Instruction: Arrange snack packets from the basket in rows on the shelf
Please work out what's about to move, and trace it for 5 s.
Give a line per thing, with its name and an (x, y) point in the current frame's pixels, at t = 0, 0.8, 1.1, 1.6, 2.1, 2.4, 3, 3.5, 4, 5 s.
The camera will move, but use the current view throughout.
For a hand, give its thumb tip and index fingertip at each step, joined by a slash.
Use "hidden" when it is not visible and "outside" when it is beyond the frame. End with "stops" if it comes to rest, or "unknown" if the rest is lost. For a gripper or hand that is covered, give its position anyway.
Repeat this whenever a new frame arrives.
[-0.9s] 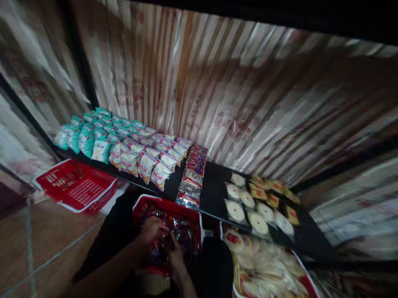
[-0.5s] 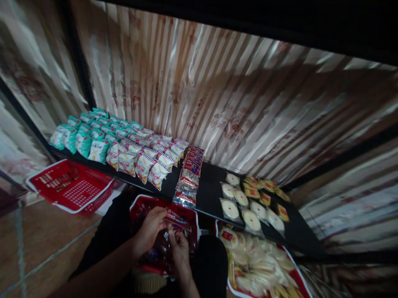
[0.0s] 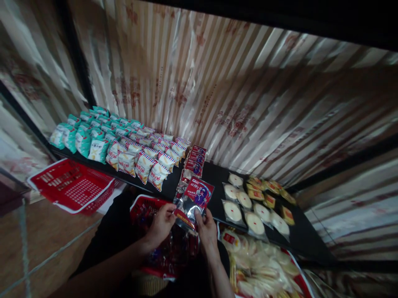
red and silver snack packet: (193, 203) (189, 190) (188, 190) (187, 191) (189, 183) stops
red and silver snack packet: hidden hidden hidden hidden hidden hidden hidden (174, 233) (184, 222) (205, 206)
left hand: (173, 217)/(177, 209) (178, 198)/(183, 193) (179, 200)/(184, 193) (177, 201)/(183, 194) (160, 216)/(167, 209) (148, 247)/(153, 239) (152, 241)/(157, 240) (167, 223)/(170, 228) (176, 197)/(182, 190) (202, 210)/(202, 215)
right hand: (197, 211)/(197, 206) (197, 188)/(199, 185) (190, 181)/(194, 175) (184, 179)/(189, 172) (186, 200)/(183, 195) (157, 249)/(152, 246) (163, 249)/(157, 242) (170, 237)/(168, 233) (191, 227)/(185, 227) (214, 228)/(217, 220)

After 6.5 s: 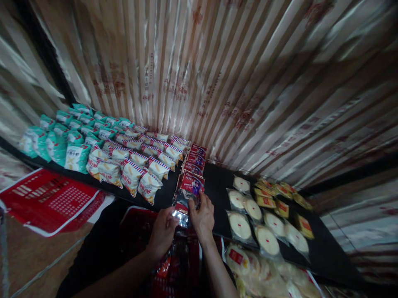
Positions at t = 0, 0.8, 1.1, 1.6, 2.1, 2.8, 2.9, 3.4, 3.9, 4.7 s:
red and silver snack packet: hidden hidden hidden hidden hidden hidden hidden hidden (161, 253) (174, 280)
left hand: (173, 218)/(176, 210) (163, 240)/(167, 228) (151, 269)/(156, 265) (159, 257)/(166, 255) (176, 213)/(178, 199) (175, 215)/(178, 200) (175, 215)/(177, 200) (153, 254)/(159, 241) (151, 256)/(157, 243) (171, 267)/(174, 258)
right hand: (192, 198)/(200, 191) (198, 215)/(205, 204) (184, 254)/(187, 243) (194, 207)/(201, 196) (191, 196)/(196, 190) (188, 196)/(194, 187) (190, 199)/(196, 190) (175, 256)/(176, 247) (160, 263)/(160, 257) outside

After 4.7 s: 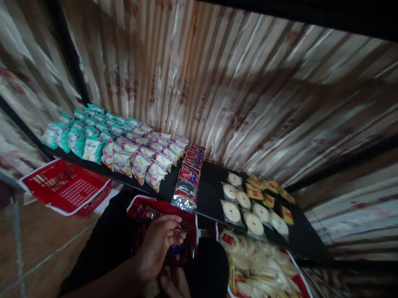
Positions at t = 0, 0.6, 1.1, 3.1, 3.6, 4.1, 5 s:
red and silver snack packet: (176, 248) (218, 188) (195, 164) (192, 166) stops
red and silver snack packet: hidden hidden hidden hidden hidden (156, 236) (144, 231)
left hand: (177, 222)/(179, 220) (200, 207)/(207, 199) (191, 194)/(191, 181) (145, 240)/(151, 230) (149, 231)/(151, 227) (150, 234)/(151, 228) unknown
right hand: (167, 275)/(161, 261) (220, 201)/(218, 201) (202, 167)/(204, 168) (161, 246)/(157, 242) (161, 234)/(161, 222) (159, 223)/(158, 224) (162, 249)/(160, 239)

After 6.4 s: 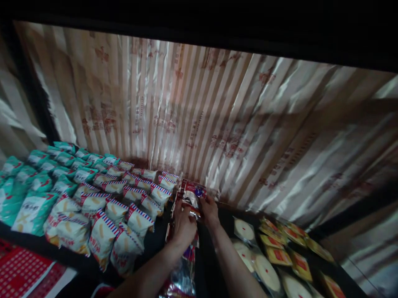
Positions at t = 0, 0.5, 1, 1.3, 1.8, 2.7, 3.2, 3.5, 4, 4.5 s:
left hand: (189, 218)/(195, 211) (189, 209)/(189, 201) (188, 211)/(187, 203) (189, 212)/(190, 203) outside/(208, 293) outside outside outside outside outside

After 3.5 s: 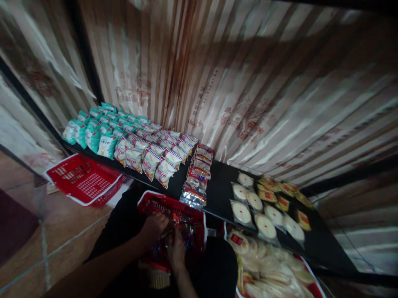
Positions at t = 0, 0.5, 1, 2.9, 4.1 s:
red and silver snack packet: (172, 228) (186, 237) (220, 210) (206, 154) (206, 154)
left hand: (165, 226)/(166, 228) (189, 233)/(190, 232) (199, 202)/(208, 193) (206, 169)/(206, 159) (206, 160)/(201, 153)
right hand: (171, 235)/(171, 225) (175, 243)/(174, 236) (226, 216)/(217, 208) (210, 153)/(211, 153) (213, 155)/(212, 154)

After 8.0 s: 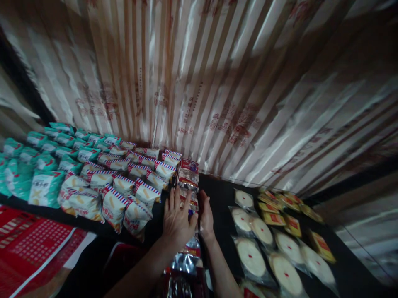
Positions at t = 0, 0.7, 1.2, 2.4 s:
left hand: (194, 213)/(189, 191) (191, 208)/(189, 191) (188, 208)/(187, 190) (188, 207)/(185, 190)
right hand: (210, 198)/(202, 191) (202, 196)/(196, 191) (201, 193)/(198, 188) (178, 172)/(179, 167)

